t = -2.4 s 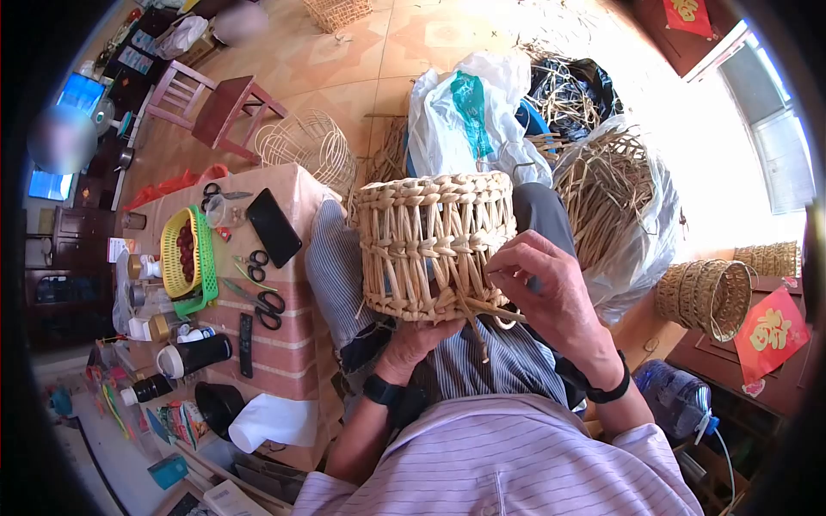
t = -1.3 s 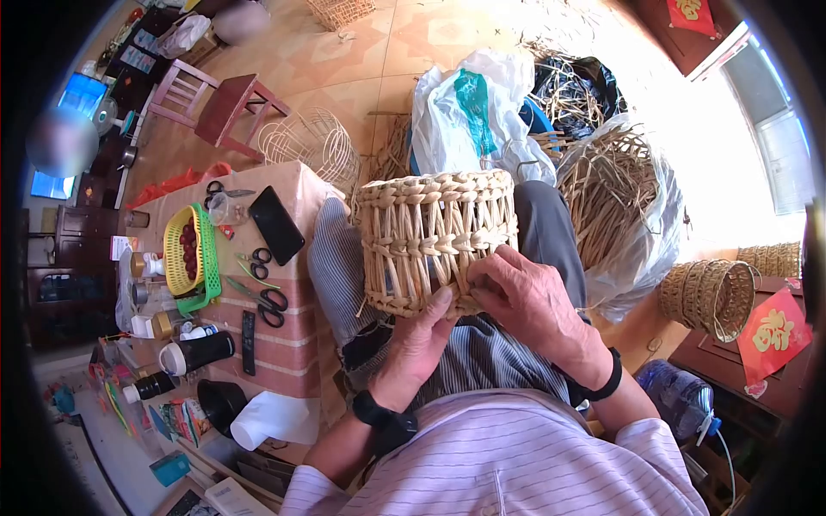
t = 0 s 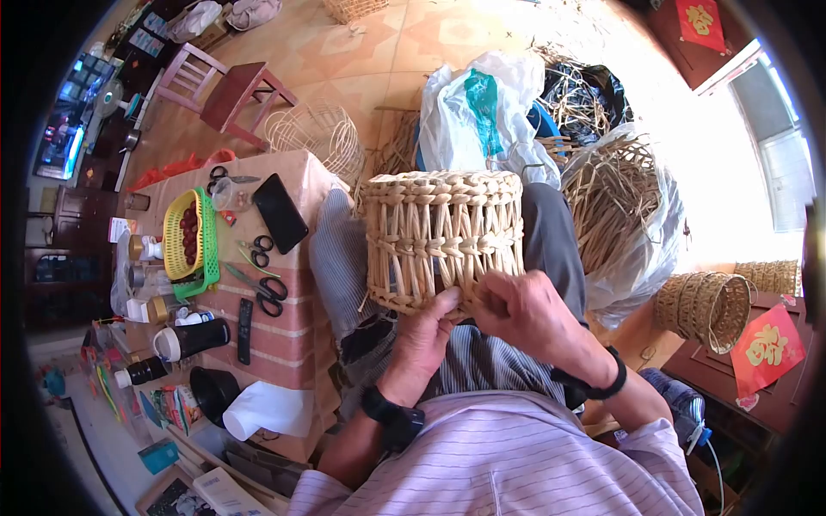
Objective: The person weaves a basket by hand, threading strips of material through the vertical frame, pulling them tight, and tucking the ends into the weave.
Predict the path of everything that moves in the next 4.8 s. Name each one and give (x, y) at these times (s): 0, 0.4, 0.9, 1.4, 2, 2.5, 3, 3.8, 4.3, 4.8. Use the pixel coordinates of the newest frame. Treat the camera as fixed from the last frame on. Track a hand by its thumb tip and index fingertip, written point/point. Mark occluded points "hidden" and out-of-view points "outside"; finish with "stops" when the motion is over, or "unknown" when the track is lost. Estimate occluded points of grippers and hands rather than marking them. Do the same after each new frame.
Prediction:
left hand: (452, 291)/(444, 262) (456, 293)/(443, 263) (453, 290)/(443, 263) (436, 278)/(438, 253) (456, 320)/(441, 290) (456, 318)/(452, 286) (472, 315)/(463, 276) (460, 305)/(455, 274) (465, 295)/(462, 269) (452, 291)/(471, 272)
right hand: (482, 310)/(490, 301) (482, 310)/(484, 304) (479, 313)/(471, 297) (504, 341)/(498, 327) (587, 331)/(593, 338) (617, 280)/(621, 294) (487, 337)/(501, 315) (481, 283)/(479, 270) (480, 281)/(485, 270) (498, 291)/(498, 281)

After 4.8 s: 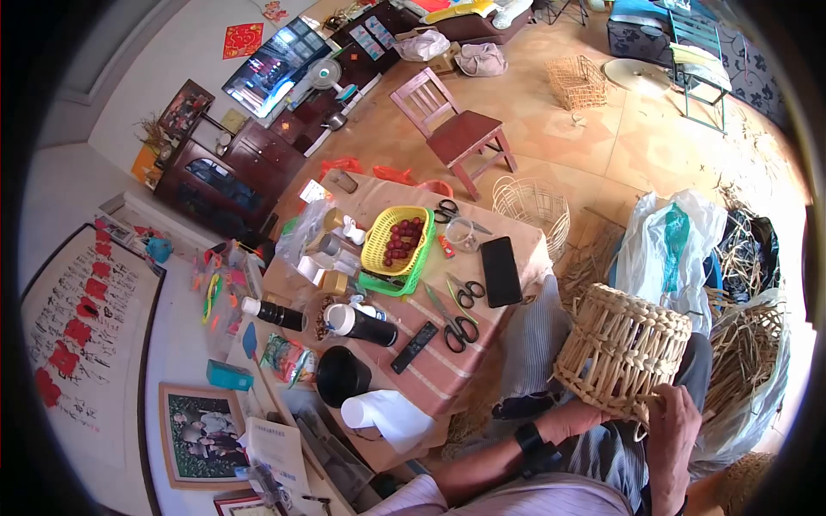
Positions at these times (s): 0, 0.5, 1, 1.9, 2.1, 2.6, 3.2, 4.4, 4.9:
left hand: (608, 397)/(629, 387) (612, 400)/(624, 386) (576, 368)/(588, 361) (620, 400)/(632, 376) (623, 401)/(631, 378) (630, 398)/(630, 393) (583, 397)/(592, 381) (613, 400)/(617, 368) (613, 402)/(613, 377)
right hand: (653, 406)/(658, 398) (659, 405)/(665, 407) (663, 400)/(665, 394) (650, 409)/(657, 392) (652, 408)/(656, 391) (674, 435)/(684, 425) (629, 434)/(640, 427) (641, 398)/(643, 392) (622, 409)/(624, 395)

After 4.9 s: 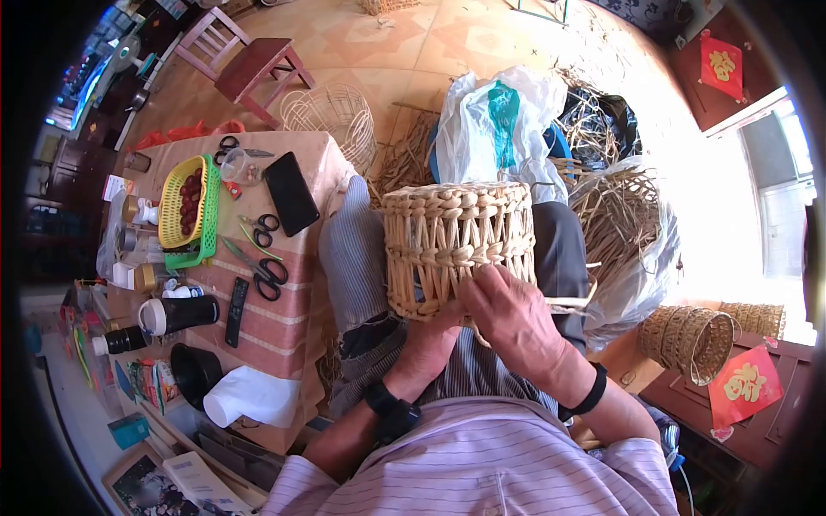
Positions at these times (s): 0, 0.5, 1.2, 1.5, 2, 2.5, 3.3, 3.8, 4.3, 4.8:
left hand: (466, 304)/(457, 273) (446, 318)/(449, 281) (439, 286)/(454, 269) (442, 286)/(458, 272) (438, 280)/(458, 266) (480, 314)/(483, 301) (464, 320)/(465, 299) (453, 314)/(457, 291) (448, 313)/(454, 276) (460, 286)/(464, 263)
right hand: (479, 312)/(475, 296) (478, 297)/(477, 280) (484, 301)/(484, 289) (494, 304)/(497, 293) (487, 300)/(491, 291) (506, 315)/(515, 302) (494, 328)/(493, 313) (509, 305)/(509, 296) (503, 300)/(501, 279) (500, 295)/(498, 274)

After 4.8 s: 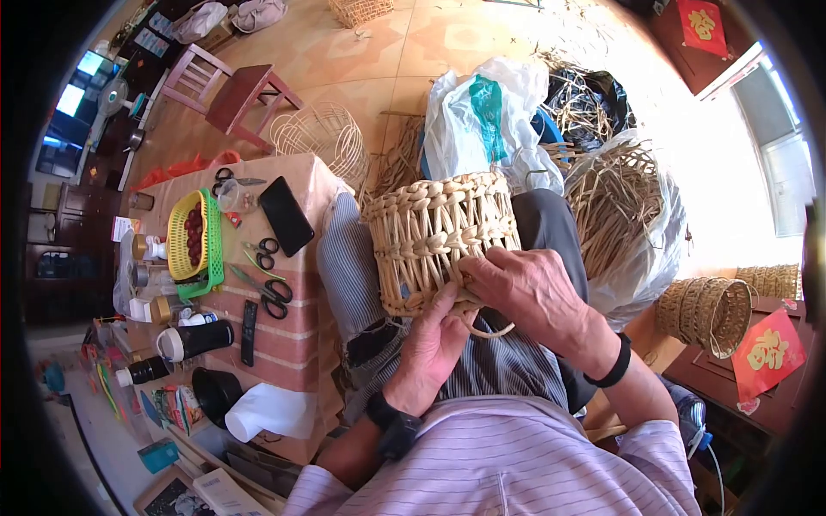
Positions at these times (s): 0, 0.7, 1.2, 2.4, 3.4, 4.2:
left hand: (447, 286)/(451, 263) (447, 299)/(455, 274) (460, 329)/(463, 310) (456, 304)/(458, 282) (463, 319)/(454, 277) (467, 322)/(468, 292)
right hand: (485, 291)/(480, 271) (477, 307)/(472, 285) (472, 321)/(472, 308) (572, 349)/(571, 338) (490, 321)/(499, 308) (481, 311)/(469, 296)

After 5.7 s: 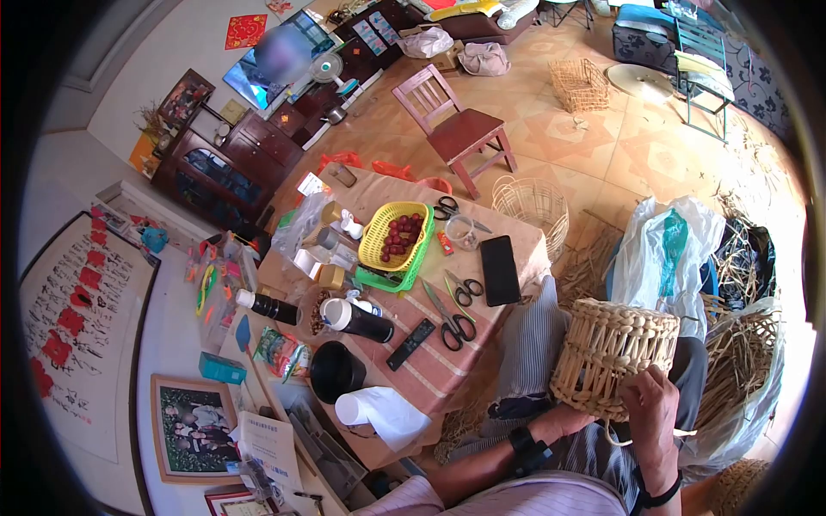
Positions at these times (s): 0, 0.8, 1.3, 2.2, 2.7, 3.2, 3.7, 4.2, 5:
round woven straw basket: (614, 359) (625, 358) (619, 359) (635, 356) (634, 360) (626, 359) (626, 354) (637, 358) (618, 362)
dried straw strip: hidden hidden hidden hidden hidden hidden hidden (725, 409) (670, 440)
left hand: (603, 411)/(612, 392) (590, 388)/(609, 380) (589, 398)/(604, 388) (621, 390)/(619, 386) (596, 404)/(594, 391) (574, 417)/(579, 393) (574, 415)/(575, 389) (588, 415)/(592, 385) (615, 442)/(620, 461)
right hand: (629, 390)/(635, 389) (641, 404)/(646, 394) (636, 405)/(643, 389) (691, 373)/(682, 378) (671, 396)/(665, 398) (705, 422)/(699, 425) (676, 405)/(681, 399) (723, 418)/(718, 421) (681, 437)/(683, 427)

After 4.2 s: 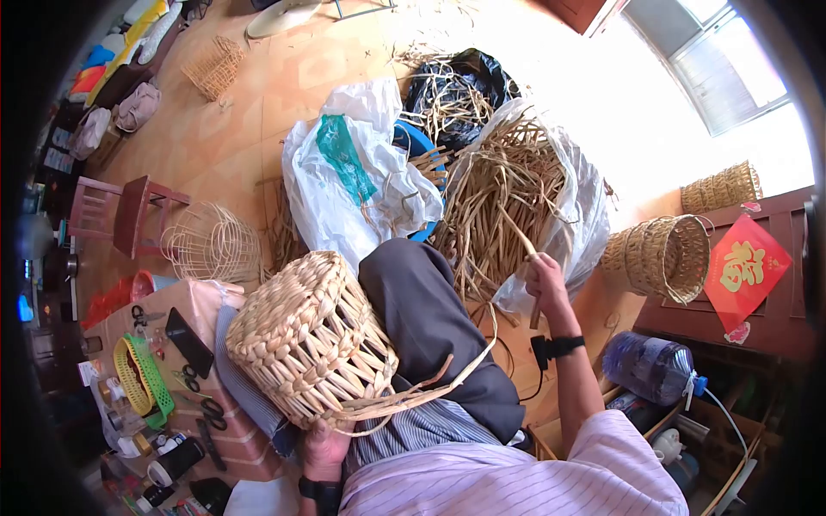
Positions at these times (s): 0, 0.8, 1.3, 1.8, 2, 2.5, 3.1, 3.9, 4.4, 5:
round woven straw basket: (312, 339) (287, 369) (287, 369) (287, 369) (287, 369) (287, 369) (305, 351) (303, 351) stops
dried straw strip: (525, 245) (378, 439) (430, 381) (376, 418) (414, 438) (368, 437) (376, 393) (384, 395) (380, 387) (376, 393)
left hand: (318, 424)/(321, 376) (316, 474)/(359, 471) (367, 456)/(372, 466) (330, 468)/(347, 468) (364, 462)/(377, 453) (337, 451)/(340, 451) (340, 437)/(357, 435) (325, 398)/(325, 379) (342, 386)/(351, 369) (332, 393)/(345, 384)
right hand: (533, 254)/(528, 261) (395, 424)/(392, 407) (521, 233)/(524, 254) (574, 225)/(577, 200) (414, 393)/(400, 384) (394, 437)/(378, 428) (397, 396)/(392, 389) (347, 407)/(340, 402) (335, 421)/(334, 419) (338, 406)/(334, 406)

